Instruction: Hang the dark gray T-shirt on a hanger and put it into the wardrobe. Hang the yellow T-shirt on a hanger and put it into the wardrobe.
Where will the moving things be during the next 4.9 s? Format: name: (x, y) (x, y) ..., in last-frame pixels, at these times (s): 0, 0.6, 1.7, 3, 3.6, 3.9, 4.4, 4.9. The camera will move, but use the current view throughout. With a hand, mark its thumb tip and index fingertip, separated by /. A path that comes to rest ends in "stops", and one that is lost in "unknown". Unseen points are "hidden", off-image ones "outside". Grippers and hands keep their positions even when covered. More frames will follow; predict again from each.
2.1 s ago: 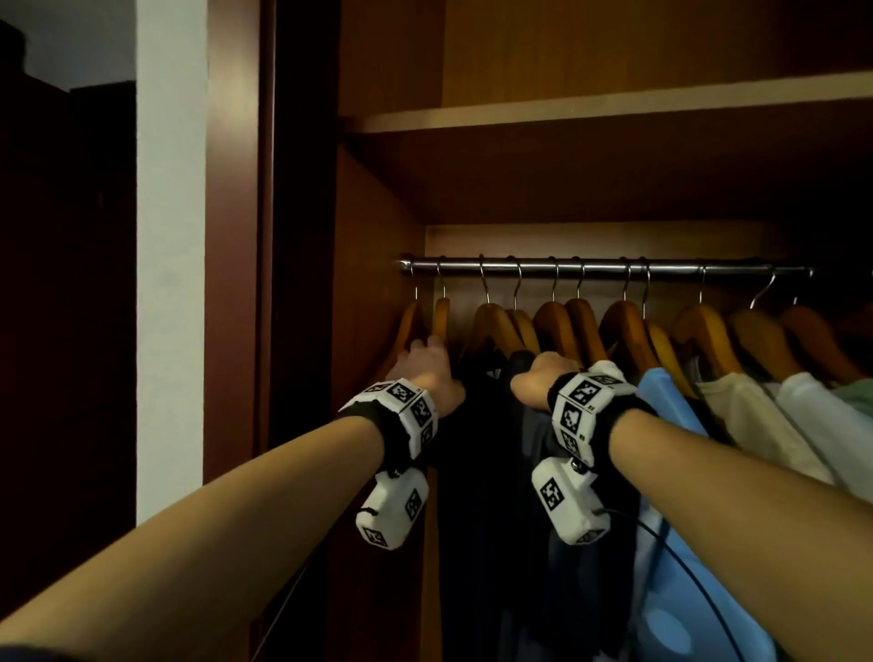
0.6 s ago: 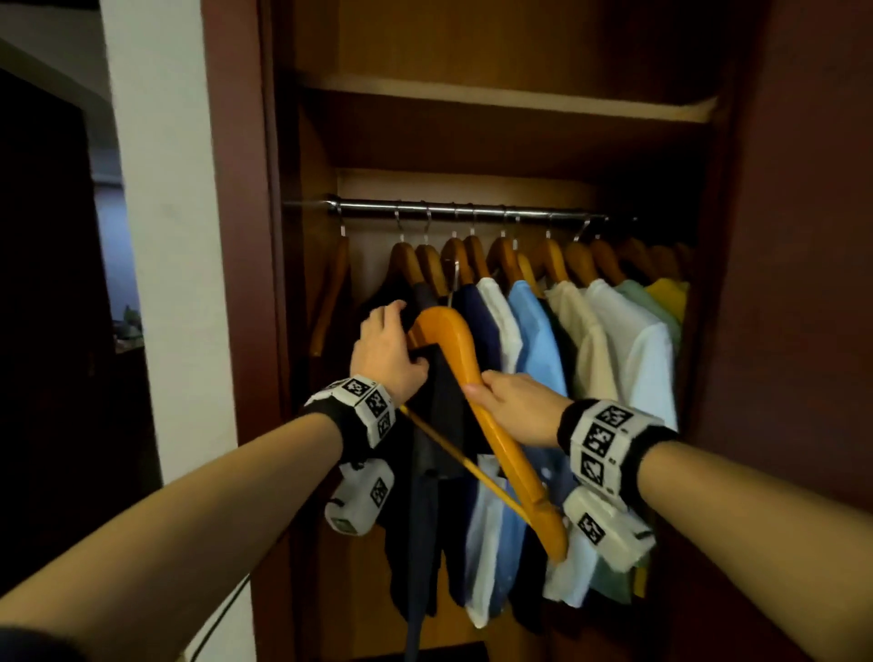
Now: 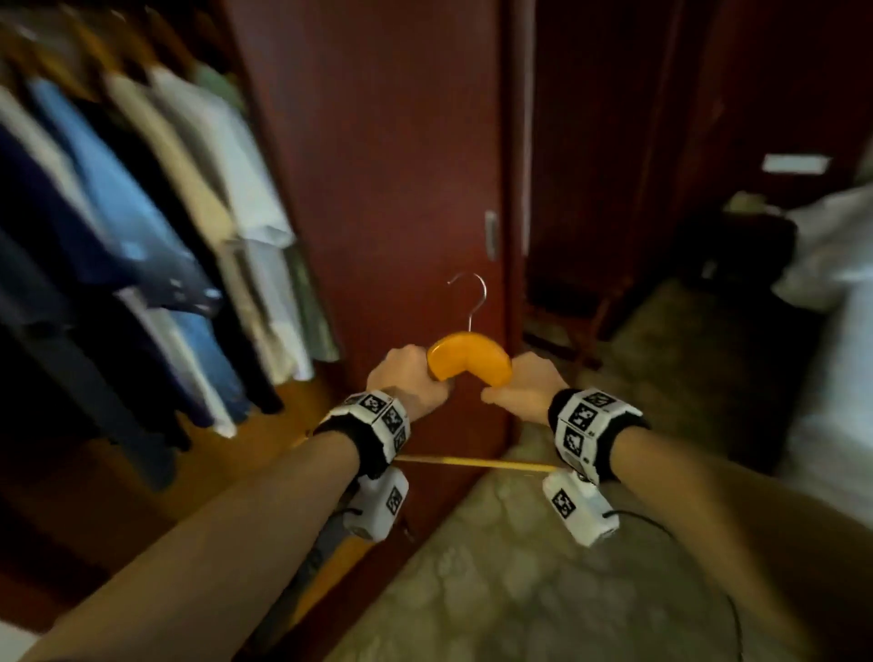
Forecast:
wooden hanger: (469, 355) outside outside outside outside outside outside outside
left hand: (468, 385)/(452, 396) (845, 524)/(841, 517) outside outside outside outside outside outside
right hand: (493, 404)/(513, 406) outside outside outside outside outside outside outside

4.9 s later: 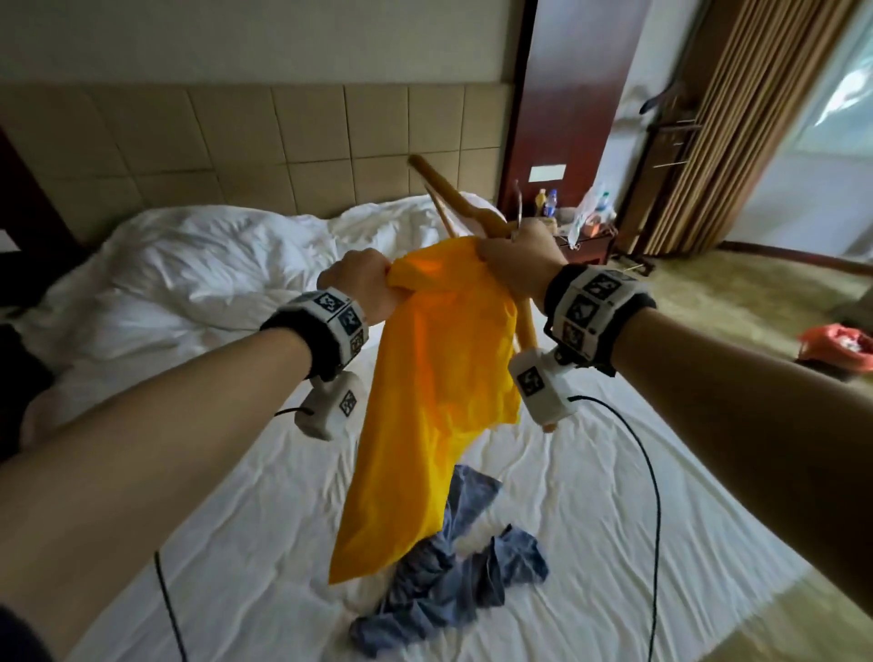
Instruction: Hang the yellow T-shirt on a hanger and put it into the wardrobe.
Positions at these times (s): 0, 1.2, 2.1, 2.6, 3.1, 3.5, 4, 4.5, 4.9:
wooden hanger: (494, 228) (474, 327) (498, 317) (484, 267) (468, 269) (496, 272) (510, 313) (514, 258) (459, 242)
yellow T-shirt: (426, 389) (402, 425) (436, 431) (438, 434) (456, 431) (452, 444) (420, 443) (379, 435) (384, 435)
left hand: (410, 285)/(393, 298) (319, 269)/(322, 279) (444, 324)/(440, 326) (397, 353)/(390, 347) (451, 317)/(449, 328) (451, 383)/(448, 394) (335, 357)/(335, 368) (350, 351)/(344, 363) (339, 339)/(329, 345)
right hand: (480, 245)/(486, 253) (464, 345)/(461, 330) (508, 334)/(493, 321) (490, 283)/(476, 273) (467, 287)/(459, 283) (494, 288)/(487, 287) (507, 337)/(498, 331) (489, 273)/(483, 265) (432, 267)/(422, 253)

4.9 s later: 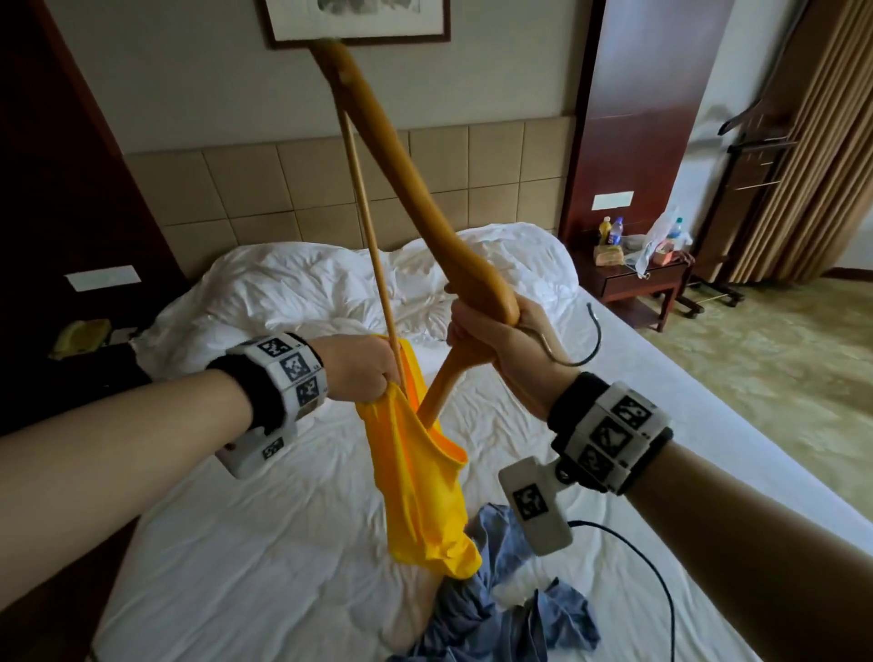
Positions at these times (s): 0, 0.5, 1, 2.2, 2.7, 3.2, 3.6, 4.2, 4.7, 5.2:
wooden hanger: (480, 291) (519, 375) (515, 393) (498, 310) (528, 278) (516, 279) (501, 295) (502, 300) (510, 292) (503, 303)
yellow T-shirt: (416, 471) (425, 460) (446, 469) (459, 481) (494, 464) (482, 457) (484, 475) (472, 484) (477, 472) (492, 475)
left hand: (371, 377)/(360, 384) (296, 359)/(313, 378) (325, 337)/(331, 354) (401, 364)/(404, 322) (279, 404)/(271, 407) (332, 339)/(345, 332) (386, 336)/(404, 328) (376, 338)/(372, 378) (354, 400)/(354, 350) (356, 388)/(354, 318)
right hand: (453, 315)/(445, 301) (498, 385)/(495, 398) (485, 402)/(486, 415) (462, 316)/(475, 330) (493, 289)/(500, 294) (480, 295)/(485, 298) (467, 310)/(468, 312) (463, 317)/(466, 317) (477, 306)/(478, 305) (466, 319)/(470, 319)

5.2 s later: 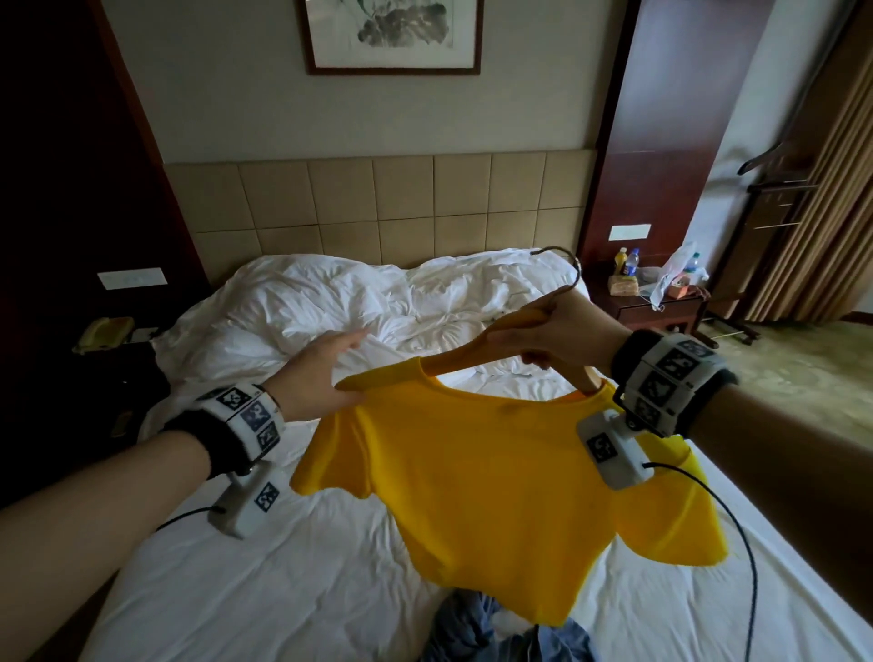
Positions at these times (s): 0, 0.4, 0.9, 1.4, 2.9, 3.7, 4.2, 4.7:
wooden hanger: (525, 325) (496, 316) (443, 295) (444, 298) (160, 330) hidden hidden hidden
yellow T-shirt: (505, 491) (484, 497) (464, 476) (456, 462) (348, 509) hidden hidden hidden
left hand: (377, 398)/(380, 330) (499, 354)/(497, 291) (434, 317)/(436, 290) (433, 318)/(432, 290) (199, 364)/(172, 309) unknown
right hand: (489, 338)/(492, 338) (474, 331)/(484, 317) (582, 437)/(599, 429) (609, 448)/(627, 458) (289, 426)/(316, 431) unknown

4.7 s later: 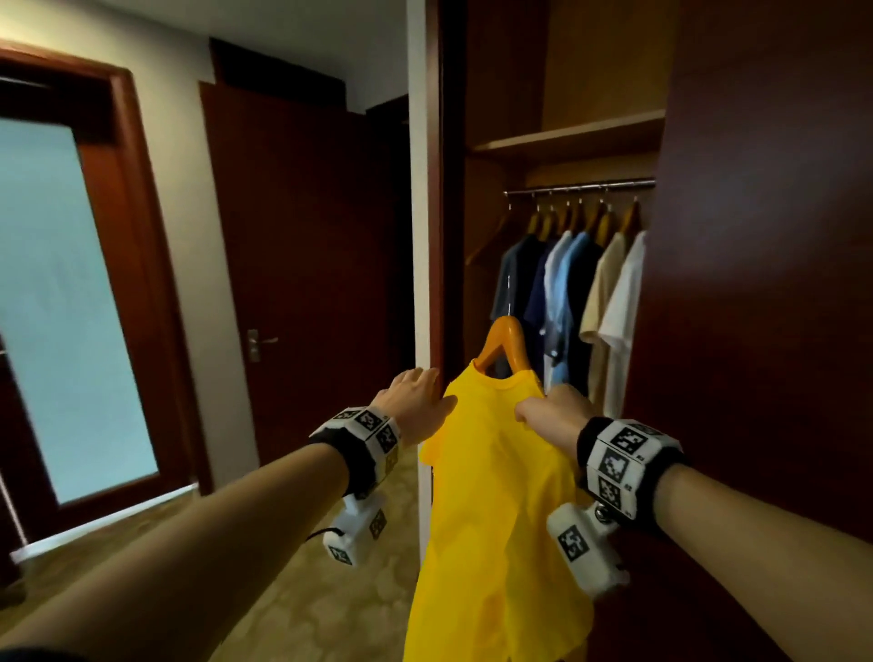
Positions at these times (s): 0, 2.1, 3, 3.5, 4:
wooden hanger: (506, 338) (510, 217) (501, 217) (501, 217) hidden
yellow T-shirt: (491, 519) (522, 293) (513, 308) stops
wooden hanger: (505, 225) (507, 219) (494, 215) (462, 282) (465, 445)
left hand: (459, 402)/(436, 370) (505, 239)/(500, 222) (477, 239)/(478, 229) (451, 289)/(454, 266) (482, 457)/(495, 452)
right hand: (525, 422)/(540, 427) (508, 233)/(525, 222) (476, 219)/(479, 235) (447, 297)/(448, 300) (472, 473)/(462, 478)

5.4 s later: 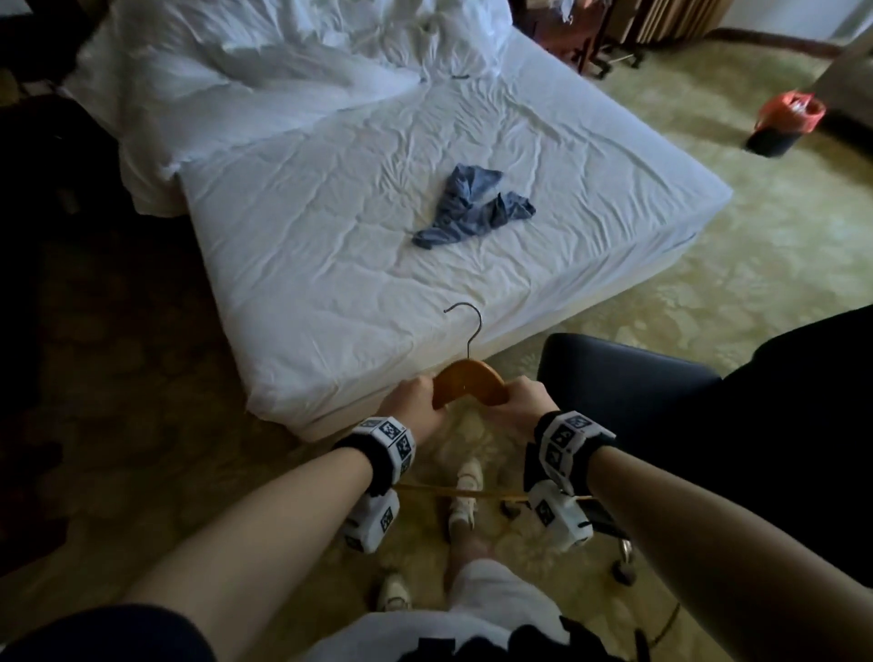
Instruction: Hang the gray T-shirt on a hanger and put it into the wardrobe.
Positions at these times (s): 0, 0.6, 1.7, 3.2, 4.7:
wooden hanger: (469, 381) (506, 213) (501, 184) outside outside
blue-gray T-shirt: (469, 209) (469, 209) (467, 194) outside outside
left hand: (448, 410)/(441, 394) (485, 227)/(483, 221) (487, 225)/(484, 224) outside outside
right hand: (478, 415)/(492, 421) (513, 235)/(520, 239) (493, 188)/(503, 187) outside outside

